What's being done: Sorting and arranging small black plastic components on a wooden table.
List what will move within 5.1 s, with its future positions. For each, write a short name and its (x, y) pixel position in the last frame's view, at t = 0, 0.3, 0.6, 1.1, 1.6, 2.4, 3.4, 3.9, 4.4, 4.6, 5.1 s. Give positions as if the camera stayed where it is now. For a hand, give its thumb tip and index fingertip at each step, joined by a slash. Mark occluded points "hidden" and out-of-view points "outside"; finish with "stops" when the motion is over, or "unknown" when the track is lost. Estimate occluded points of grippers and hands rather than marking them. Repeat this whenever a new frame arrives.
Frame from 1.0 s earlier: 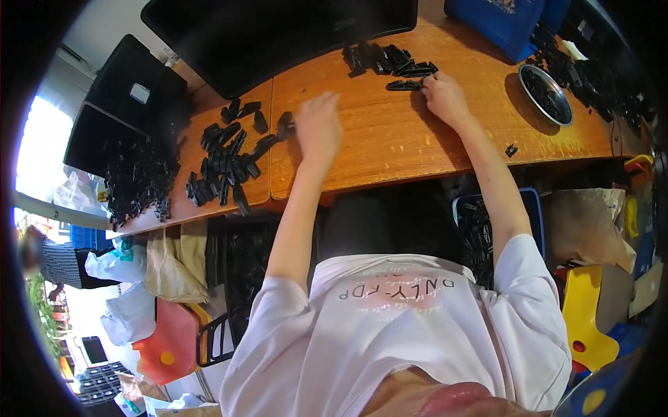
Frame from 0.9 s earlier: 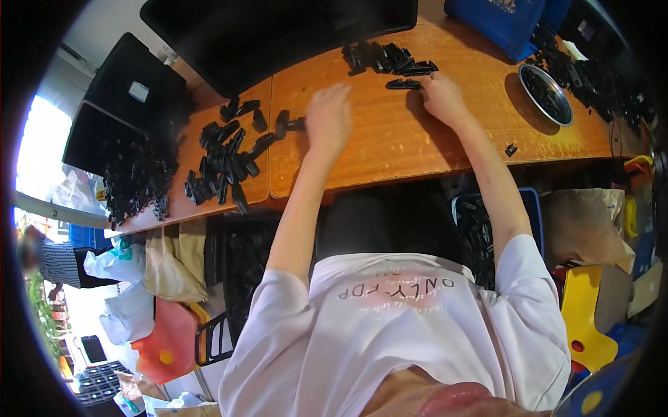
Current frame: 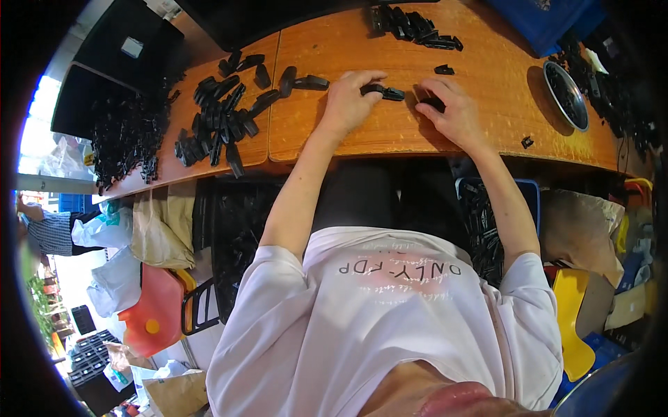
small black plastic insert: (431, 102) (430, 95) (421, 96) (416, 98) hidden hidden hidden hidden hidden hidden hidden
small black plastic insert: (445, 70) (445, 70) (445, 70) (445, 70) (446, 73) (449, 78) (435, 103) (402, 106) (377, 106) hidden hidden
long black plastic shell: hidden hidden hidden hidden hidden hidden (379, 99) (377, 114) (365, 109) (333, 109) (264, 101)
small black plastic insert: hidden hidden hidden hidden hidden hidden (377, 41) (377, 41) (377, 41) (377, 41) (392, 51)
left hand: (379, 95)/(382, 75) (383, 99)/(387, 81) (384, 100)/(387, 81) (386, 102)/(390, 85) (372, 90)/(380, 77) (379, 22)/(369, 15) (366, 111)/(379, 94) (375, 119)/(378, 96) (369, 112)/(373, 92) (323, 117)/(325, 100) (323, 69)/(330, 54)
right hand: (423, 102)/(423, 90) (419, 100)/(420, 92) (424, 107)/(422, 85) (420, 103)/(422, 95) (410, 84)/(411, 78) (440, 80)/(444, 72) (435, 106)/(439, 99) (407, 106)/(408, 99) (382, 113)/(383, 106) (384, 84)/(387, 84) (388, 53)/(391, 47)

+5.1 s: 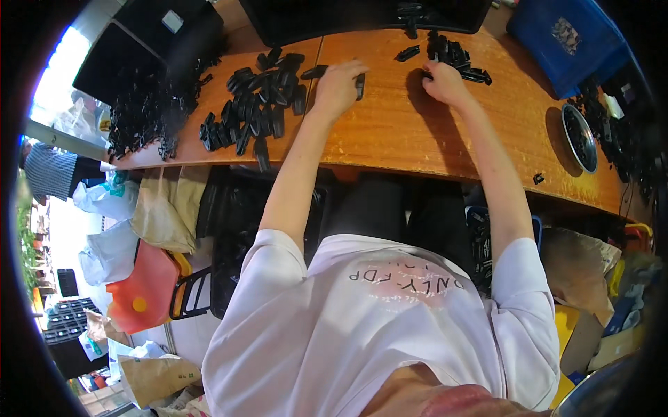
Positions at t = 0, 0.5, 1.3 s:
long black plastic shell: (359, 85) (385, 100) (388, 124)
small black plastic insert: (428, 74) (448, 120) (406, 121)
left hand: (361, 80)/(370, 66) (382, 113)/(385, 94) (384, 129)/(391, 114)
right hand: (423, 76)/(426, 70) (447, 124)/(450, 113) (408, 132)/(417, 127)

